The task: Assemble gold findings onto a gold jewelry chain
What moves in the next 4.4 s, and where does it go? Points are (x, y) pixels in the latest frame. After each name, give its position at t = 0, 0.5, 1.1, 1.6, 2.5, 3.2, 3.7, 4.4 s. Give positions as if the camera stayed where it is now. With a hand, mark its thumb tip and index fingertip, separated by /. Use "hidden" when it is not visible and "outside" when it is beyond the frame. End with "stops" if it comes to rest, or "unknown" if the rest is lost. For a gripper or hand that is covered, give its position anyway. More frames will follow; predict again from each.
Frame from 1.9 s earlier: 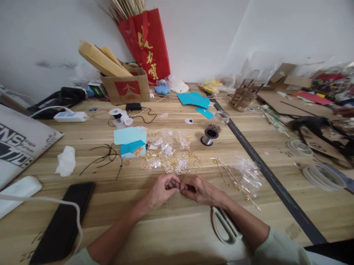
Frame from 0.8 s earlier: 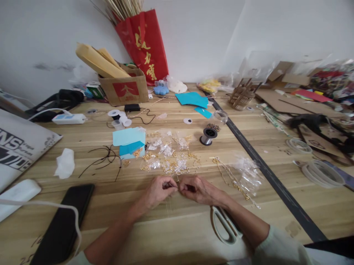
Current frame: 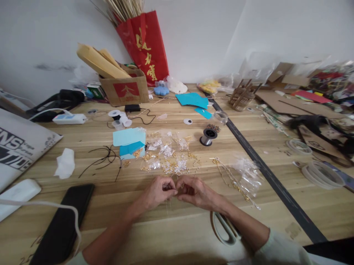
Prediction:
gold beaded jewelry chain: (177, 187) (177, 185) (178, 184) (178, 183) (179, 182) (178, 181) stops
left hand: (177, 192)/(174, 194) (178, 193)/(176, 196) (174, 195)/(172, 197) (177, 201)/(173, 202) (176, 188)/(178, 191) (179, 188)/(176, 189) (177, 185)/(176, 192) (176, 185)/(174, 192)
right hand: (179, 198)/(178, 193) (178, 197)/(178, 195) (183, 195)/(181, 199) (182, 188)/(182, 191) (180, 182)/(182, 184) (180, 187)/(180, 189) (178, 189)/(179, 188) (179, 186)/(179, 190)

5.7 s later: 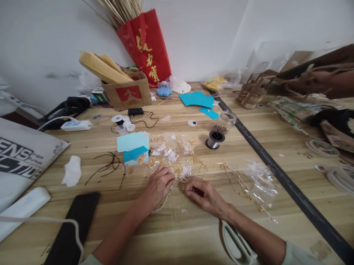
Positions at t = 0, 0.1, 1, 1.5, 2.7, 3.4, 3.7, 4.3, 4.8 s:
gold beaded jewelry chain: (164, 202) (164, 202) (162, 205) (162, 205) (184, 191) stops
small gold finding: hidden hidden hidden (171, 174) (183, 190) stops
left hand: (175, 179)/(176, 183) (174, 179)/(175, 183) (173, 178)/(173, 182) (171, 174)/(171, 176) (185, 190)/(181, 191) stops

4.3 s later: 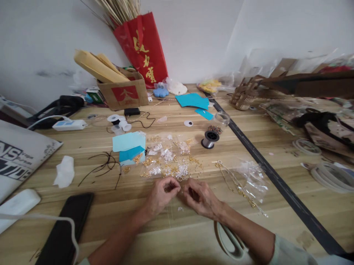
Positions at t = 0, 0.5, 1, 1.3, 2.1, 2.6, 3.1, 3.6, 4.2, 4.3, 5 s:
right hand: (186, 194)/(187, 197) (186, 194)/(187, 197) (186, 193)/(187, 197) (186, 193)/(187, 197) (184, 190)/(184, 193) (184, 190)/(184, 193) (184, 191)/(182, 194) (184, 190)/(182, 192) (186, 187)/(183, 191) (187, 187)/(183, 190) (183, 192)/(181, 193)

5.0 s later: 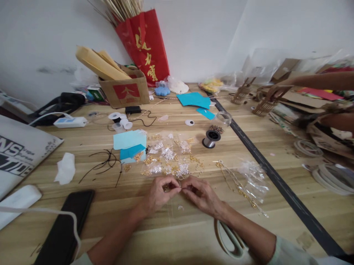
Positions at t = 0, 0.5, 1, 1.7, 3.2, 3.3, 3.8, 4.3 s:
gold beaded jewelry chain: (181, 188) (181, 188) (161, 200) (161, 199) (163, 196) stops
left hand: (180, 189)/(179, 192) (180, 188)/(179, 193) (174, 179)/(173, 183) (165, 168)/(164, 171) (179, 160)/(185, 157) (179, 159)/(184, 156) (181, 158)/(185, 154) (182, 157)/(184, 161)
right hand: (184, 191)/(182, 192) (184, 191)/(181, 193) (186, 186)/(184, 191) (187, 183)/(185, 187) (190, 181)/(190, 185) stops

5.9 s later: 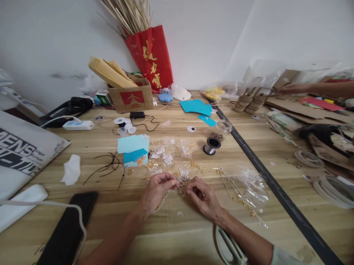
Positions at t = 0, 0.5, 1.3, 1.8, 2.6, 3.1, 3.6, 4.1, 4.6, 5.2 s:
gold beaded jewelry chain: (162, 203) (163, 201) (180, 193) stops
small gold finding: (178, 183) (176, 192) (179, 195) stops
left hand: (178, 181)/(176, 182) (175, 186)/(173, 188) (179, 194)/(177, 195) (180, 195)/(179, 195) (181, 198)/(179, 196) (182, 199)/(180, 197) (183, 199)/(180, 194) stops
right hand: (188, 190)/(187, 194) (188, 191)/(187, 195) (187, 193)/(186, 196) (186, 197)/(184, 201) (185, 201)/(183, 203) (185, 201)/(182, 203) (184, 201)/(183, 203) (185, 203)/(182, 204) (184, 202)/(183, 204) (185, 206)/(181, 205)

